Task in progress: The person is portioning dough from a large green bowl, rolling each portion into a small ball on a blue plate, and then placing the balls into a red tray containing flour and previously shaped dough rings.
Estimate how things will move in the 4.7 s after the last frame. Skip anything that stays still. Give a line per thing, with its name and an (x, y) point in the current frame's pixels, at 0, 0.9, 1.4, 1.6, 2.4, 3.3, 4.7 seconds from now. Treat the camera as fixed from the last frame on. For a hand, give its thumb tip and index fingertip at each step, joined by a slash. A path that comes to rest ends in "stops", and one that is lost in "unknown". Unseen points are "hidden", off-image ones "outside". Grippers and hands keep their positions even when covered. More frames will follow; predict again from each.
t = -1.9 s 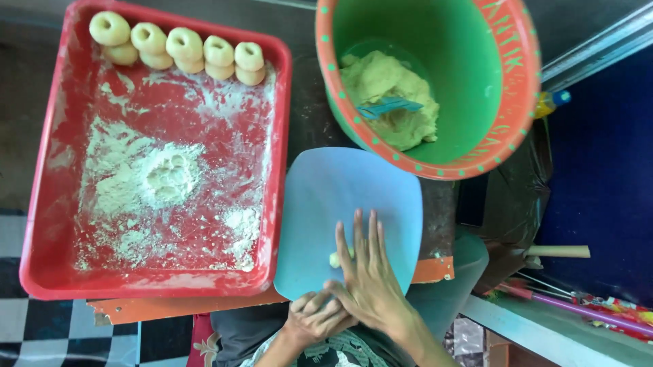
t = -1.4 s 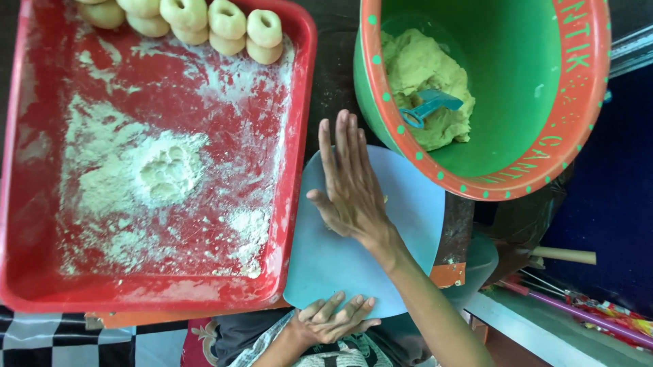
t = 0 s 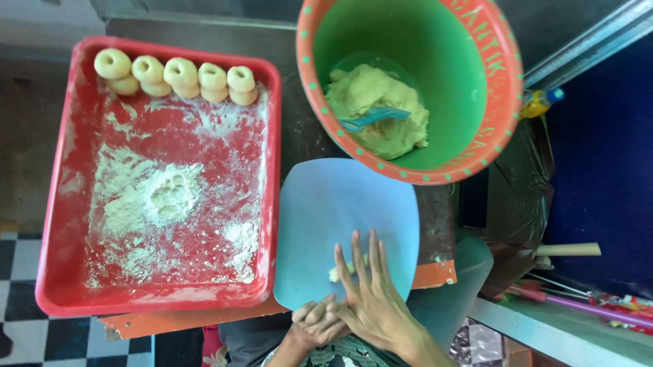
small pale yellow dough piece: (351, 267) (342, 217) (369, 278) (364, 274) (319, 205) (359, 271) (332, 212)
left hand: (352, 314)/(347, 311) (363, 304)/(353, 291) (354, 307)/(352, 298) (353, 303)/(349, 296) (356, 313)/(347, 289) (344, 299)/(344, 290) (352, 296)/(346, 282)
right hand: (328, 303)/(335, 247) (286, 214)/(296, 155) (349, 327)/(343, 270) (344, 328)/(343, 273) (278, 185)/(292, 135) (340, 317)/(335, 268) (284, 213)/(295, 160)

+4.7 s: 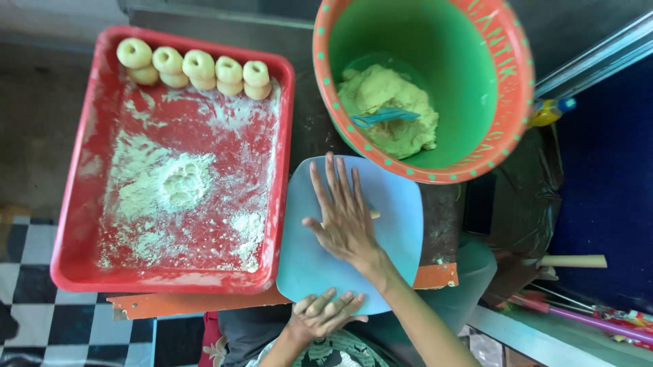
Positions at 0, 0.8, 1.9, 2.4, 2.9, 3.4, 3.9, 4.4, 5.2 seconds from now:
small pale yellow dough piece: (351, 222) (364, 263) (341, 219) (354, 266) (335, 235) (321, 187) (341, 234) (347, 250) (319, 186)
left hand: (365, 308)/(361, 295) (356, 311)/(351, 303) (360, 303)/(355, 290) (341, 298)/(342, 299) (329, 330)/(332, 324) (352, 306)/(349, 287) (349, 290)/(338, 284) (339, 296)/(337, 289) (353, 296)/(346, 278)
right hand: (302, 221)/(314, 166) (334, 301)/(336, 251) (294, 214)/(303, 163) (324, 317)/(330, 264) (293, 268)/(313, 215) (268, 174)/(284, 124) (312, 262)/(310, 214) (321, 299)/(321, 247) (277, 170)/(288, 124)

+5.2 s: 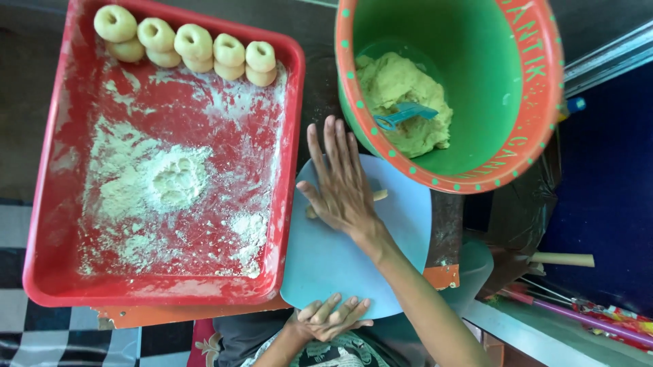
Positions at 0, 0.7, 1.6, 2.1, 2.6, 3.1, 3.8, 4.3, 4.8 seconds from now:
small pale yellow dough piece: (347, 204) (376, 284) (353, 234) (350, 228) (376, 272) (384, 279) (383, 316) (388, 332) (387, 340)
left hand: (372, 317)/(367, 300) (353, 309)/(351, 309) (369, 322)/(361, 304) (367, 320)/(361, 304) (367, 300)/(369, 276) (382, 306)/(373, 279) (378, 329)/(384, 305) (378, 345)/(382, 319) (374, 342)/(384, 314)
right hand: (300, 184)/(313, 128) (343, 336)/(335, 283) (306, 242)/(319, 190) (294, 216)/(308, 161) (393, 278)/(396, 258) (386, 309)/(398, 302) (379, 333)/(381, 291) (392, 340)/(404, 335) outside/(401, 335)

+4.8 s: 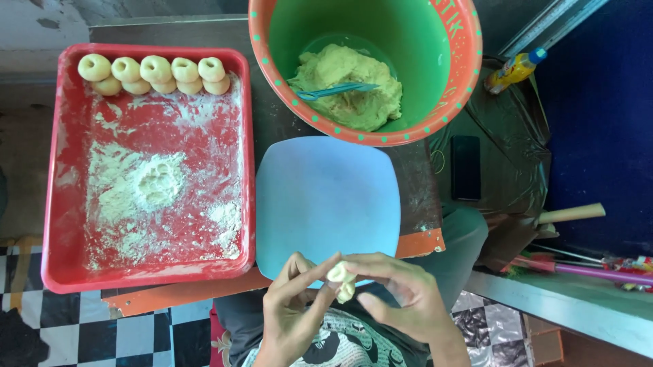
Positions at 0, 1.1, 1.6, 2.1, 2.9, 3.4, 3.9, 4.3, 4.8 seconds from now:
small pale yellow dough piece: (343, 280) (338, 277) (330, 273) (338, 276) (345, 288) (336, 285) (341, 291) (342, 287) (341, 299)
left hand: (336, 287)/(339, 258) (339, 295)/(328, 266) (316, 297)/(318, 270) (333, 292)/(325, 269) (336, 307)/(334, 276) (334, 304)/(332, 269) (344, 309)/(327, 300) (329, 295)/(331, 266) (334, 304)/(334, 283)
right hand: (361, 305)/(349, 269) (339, 288)/(349, 290) (329, 296)/(339, 301) (345, 291)/(356, 280) (353, 294)/(367, 255) (349, 298)/(352, 290) (346, 298)/(349, 289) (339, 306)/(348, 269) (339, 314)/(354, 300)

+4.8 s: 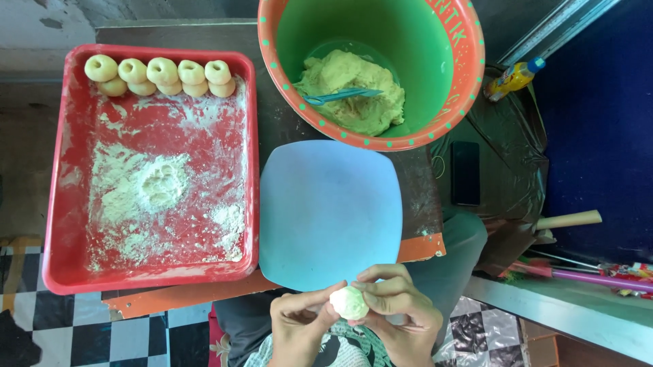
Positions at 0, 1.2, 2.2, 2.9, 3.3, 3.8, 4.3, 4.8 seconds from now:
small pale yellow dough piece: (349, 303) (363, 231) (349, 220) (325, 221) (332, 227) (340, 235) (349, 243) (336, 231)
left hand: (342, 308)/(342, 287) (331, 272)/(333, 264) (337, 277)/(337, 266) (341, 287)/(334, 274) (336, 279)/(335, 269) (332, 270)/(334, 262) (347, 272)/(343, 265) (335, 272)/(337, 266)
right hand: (348, 318)/(363, 304) (364, 245)/(360, 223) (356, 230)/(350, 204) (307, 250)/(310, 210) (285, 209)/(299, 166) (276, 187)/(288, 134) (344, 290)/(342, 238) (320, 288)/(330, 230)

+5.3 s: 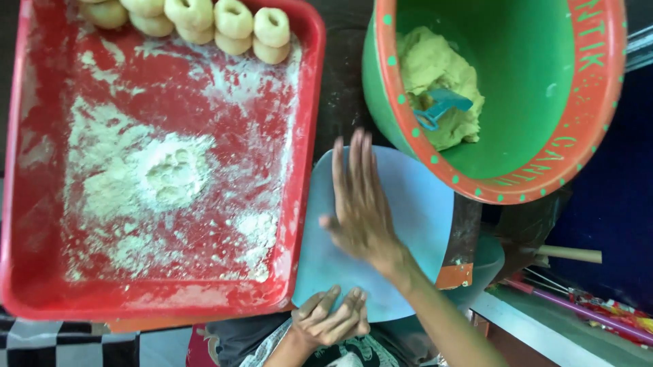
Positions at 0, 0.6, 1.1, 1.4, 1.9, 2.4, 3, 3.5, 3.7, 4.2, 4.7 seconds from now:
small pale yellow dough piece: hidden hidden (398, 297) (383, 278) hidden hidden (398, 291) (378, 262) (372, 255) (372, 249) (371, 242)
left hand: (361, 303)/(362, 294) (361, 296)/(362, 296) (358, 298)/(362, 294) (361, 300)/(360, 293) (357, 295)/(358, 290) (360, 296)/(362, 295) (359, 294)/(360, 295) (363, 298)/(360, 288) (365, 301)/(360, 291) (357, 293)/(357, 286) (356, 290)/(353, 297)
right hand: (319, 218)/(339, 144) (351, 274)/(360, 203) (388, 365)/(390, 296) (368, 329)/(376, 266) (327, 240)/(343, 173) (322, 225)/(339, 156) (393, 356)/(387, 292) (358, 314)/(372, 255) (354, 298)/(365, 239) (315, 206)/(328, 138) (336, 267)/(354, 205)

